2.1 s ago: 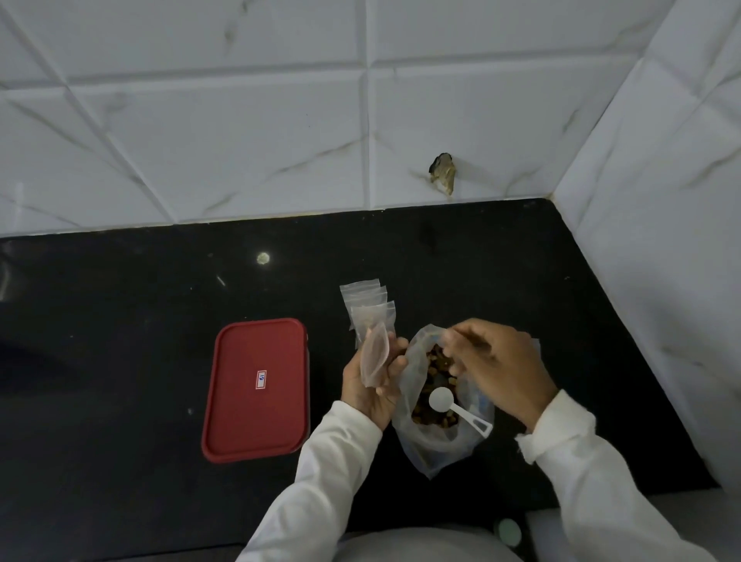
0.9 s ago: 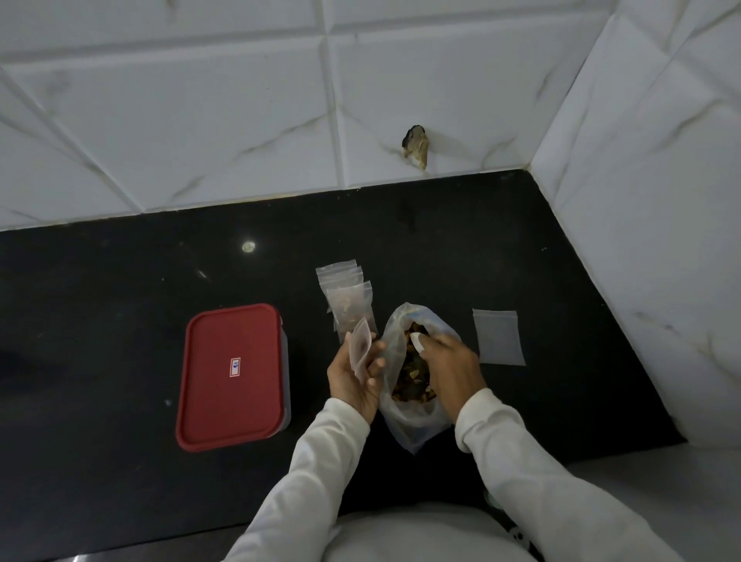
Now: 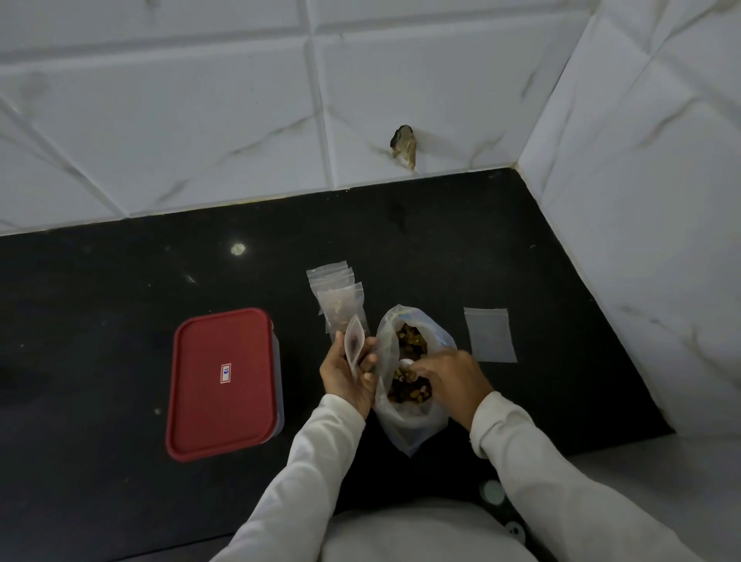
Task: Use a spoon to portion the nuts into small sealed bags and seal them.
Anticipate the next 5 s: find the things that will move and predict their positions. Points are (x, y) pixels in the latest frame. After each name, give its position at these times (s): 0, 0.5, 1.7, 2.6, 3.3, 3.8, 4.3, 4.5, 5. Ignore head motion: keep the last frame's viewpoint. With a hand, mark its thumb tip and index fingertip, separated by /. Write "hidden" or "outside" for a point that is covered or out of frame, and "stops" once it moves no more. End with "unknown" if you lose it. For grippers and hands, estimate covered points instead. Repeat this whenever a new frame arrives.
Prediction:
white plastic measuring spoon: (409, 364) (410, 384) (425, 339) (385, 327) (369, 316) (406, 293) (404, 349) (399, 357) (395, 375)
small clear zip bag: (354, 345) (359, 350) (362, 338) (359, 337) (366, 325) (365, 324) (358, 339) stops
left hand: (345, 332)/(370, 335) (343, 337)/(363, 337) (343, 321)/(363, 320) (343, 319)/(354, 316) (343, 310)/(374, 314) (342, 312)/(363, 310) (344, 322)/(361, 329) (330, 330)/(355, 329) (329, 330)/(353, 330)
right hand: (429, 365)/(413, 359) (410, 381)/(402, 379) (444, 342)/(435, 333) (386, 330)/(393, 323) (399, 342)/(385, 322) (439, 302)/(419, 289) (410, 370)/(408, 351) (402, 375)/(398, 357) (406, 376)/(399, 387)

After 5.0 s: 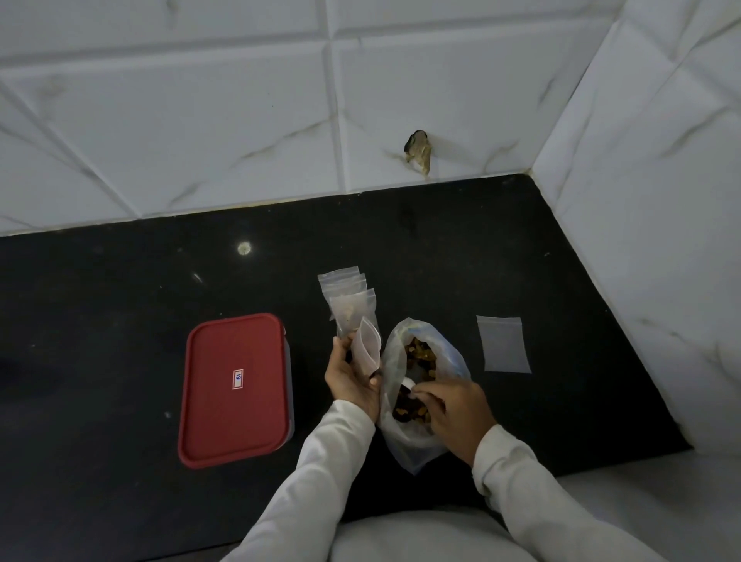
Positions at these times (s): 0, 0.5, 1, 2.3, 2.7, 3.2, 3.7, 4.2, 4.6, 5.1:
white plastic measuring spoon: (409, 385) (421, 381) (408, 402) (414, 338) (392, 326) (386, 319) (429, 372) (427, 340) (418, 341) (421, 357)
small clear zip bag: (366, 349) (359, 375) (362, 366) (378, 346) (380, 340) (376, 336) (374, 334) (372, 340) stops
left hand: (341, 337)/(365, 337) (330, 359)/(355, 358) (335, 357)/(359, 357) (358, 328)/(372, 332) (362, 320)/(380, 321) (357, 316)/(389, 318) (354, 321)/(376, 318) (353, 328)/(378, 328) stops
right hand: (419, 386)/(411, 396) (435, 394)/(424, 396) (411, 394)/(401, 394) (433, 340)/(422, 330) (417, 341)/(404, 330) (429, 334)/(398, 327) (441, 384)/(433, 378) (421, 409)/(425, 368) (420, 403)/(418, 371) (427, 388)/(420, 379)

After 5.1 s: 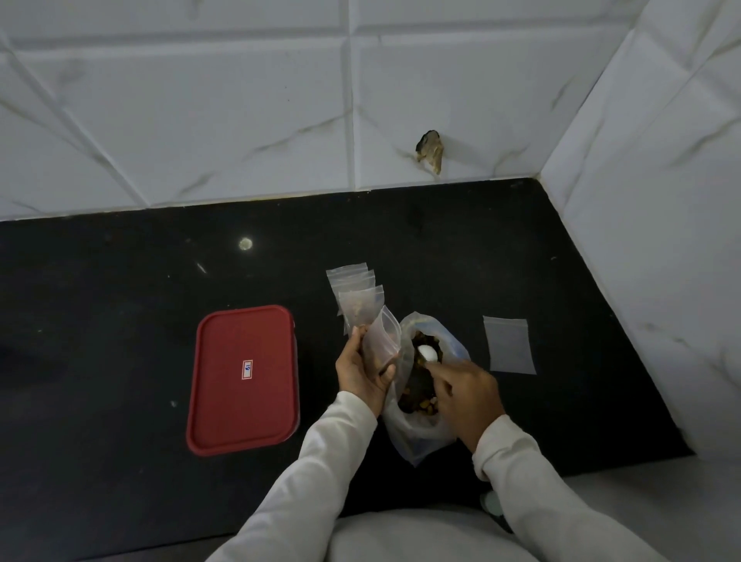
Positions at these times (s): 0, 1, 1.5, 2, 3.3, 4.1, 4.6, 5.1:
white plastic measuring spoon: (428, 355) (434, 366) (415, 386) (424, 402) (395, 320) (451, 383) (435, 378) (437, 363)
small clear zip bag: (381, 340) (381, 342) (378, 346) (375, 345) (386, 333) (384, 327) (388, 343) (400, 325)
left hand: (363, 328)/(383, 329) (360, 330)/(380, 331) (359, 334)/(380, 334) (356, 334)/(376, 332) (367, 317)/(387, 316) (372, 319)/(378, 317) (380, 336)/(383, 334) (392, 319)/(390, 315)
right hand: (434, 386)/(427, 377) (441, 370)/(431, 372) (419, 388)/(410, 398) (439, 400)/(426, 395) (418, 343)/(412, 334) (458, 385)/(453, 384) (446, 384)/(447, 376) (438, 344)/(441, 335)

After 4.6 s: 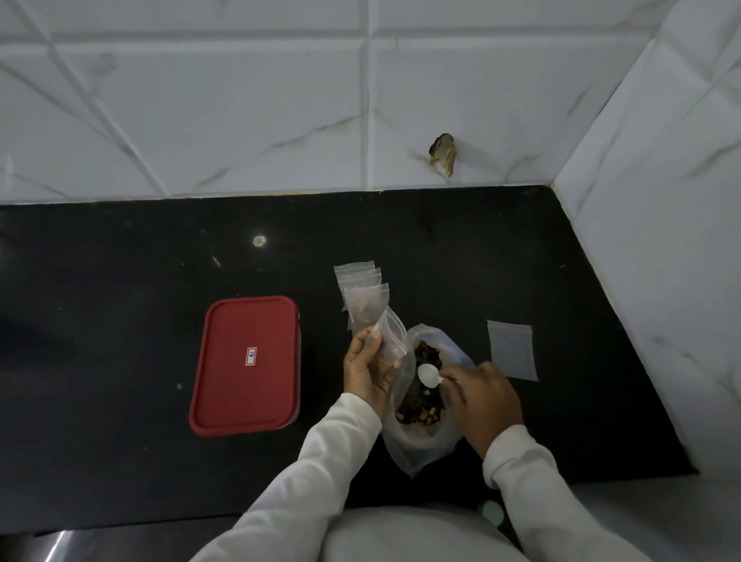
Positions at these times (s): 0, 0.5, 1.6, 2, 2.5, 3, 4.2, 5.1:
white plastic measuring spoon: (434, 377) (436, 359) stops
small clear zip bag: (389, 340) (402, 323) (412, 315) (414, 325) (412, 322) (405, 323) (375, 329) (369, 334)
left hand: (382, 332)/(385, 330) (394, 316)/(393, 312) (414, 292)/(413, 291) (413, 297)/(408, 296) (399, 299)/(403, 304) (383, 295)/(394, 300) (353, 313)/(354, 315) (356, 316)/(342, 298)
right hand: (446, 384)/(447, 376) (438, 343)/(442, 335) (427, 288)/(419, 290) (423, 296)/(415, 296) (424, 293)/(419, 295) (423, 296)/(416, 302) (389, 303)/(387, 308) (405, 295)/(403, 286)

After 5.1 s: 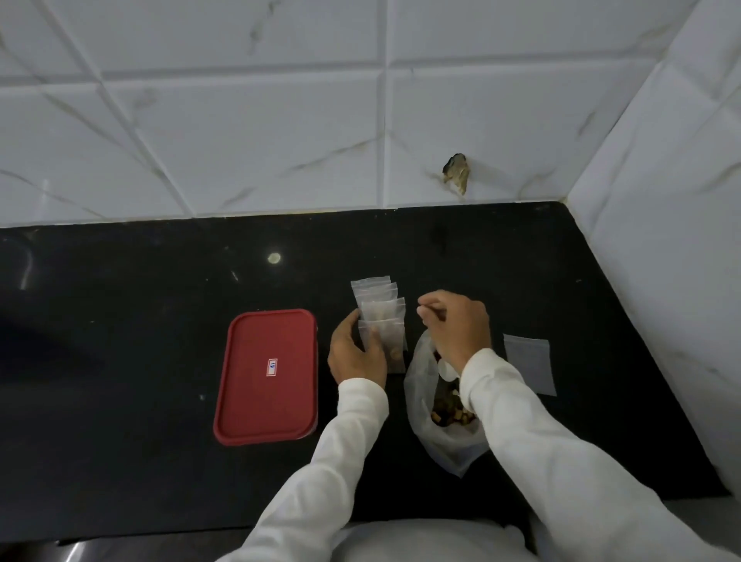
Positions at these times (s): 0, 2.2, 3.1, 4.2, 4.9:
small clear zip bag: (530, 364) (416, 322) (399, 330) (419, 320) (410, 327)
left hand: (373, 329)/(359, 311) (401, 318)/(408, 315) (397, 328)/(401, 328) (408, 326)/(410, 332) (399, 325)/(399, 327)
right hand: (421, 308)/(419, 299) (442, 346)/(430, 338) (395, 345)/(409, 339) (415, 335)/(410, 335) (419, 329)/(424, 324)

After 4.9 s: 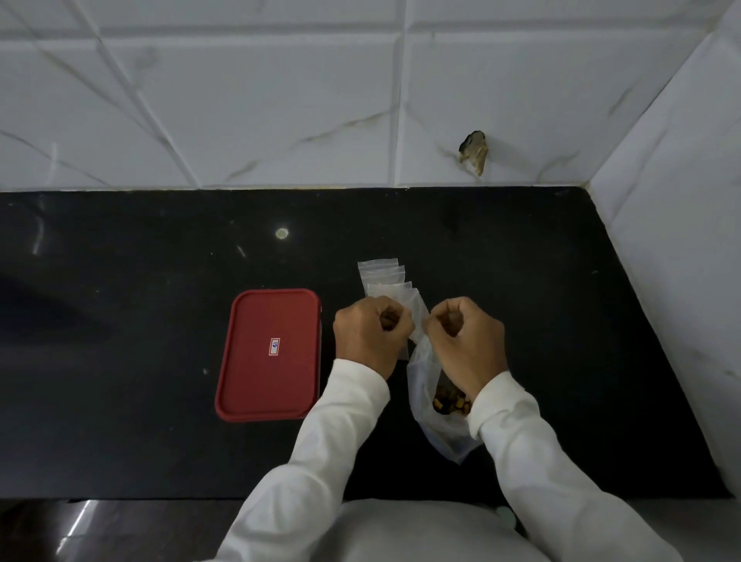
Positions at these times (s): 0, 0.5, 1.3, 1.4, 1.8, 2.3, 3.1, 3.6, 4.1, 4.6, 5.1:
white plastic measuring spoon: (455, 359) (455, 359) (455, 359) (455, 359) (462, 362) (456, 362) (476, 385) (473, 398) (475, 404) (466, 401) (470, 397)
small clear zip bag: (417, 314) (416, 311) (412, 327) (409, 326) (397, 331) (410, 363) (428, 373) (428, 407) (429, 398) (427, 393) (422, 386)
left hand: (405, 311)/(405, 313) (400, 309)/(387, 319) (394, 299)/(413, 303) (397, 300)/(416, 302) (396, 315)/(416, 319) (407, 346)/(434, 351) (419, 353)/(435, 350) (413, 382)/(434, 389) (409, 377)/(431, 375) (406, 373)/(429, 375) (400, 364)/(422, 362)
right hand: (426, 316)/(432, 311) (424, 314)/(431, 297) (425, 317)/(431, 298) (417, 316)/(425, 300) (473, 359)/(476, 358) (466, 374)/(463, 371) (490, 395)/(481, 383) (498, 435)/(486, 420) (488, 405)/(473, 402) stops

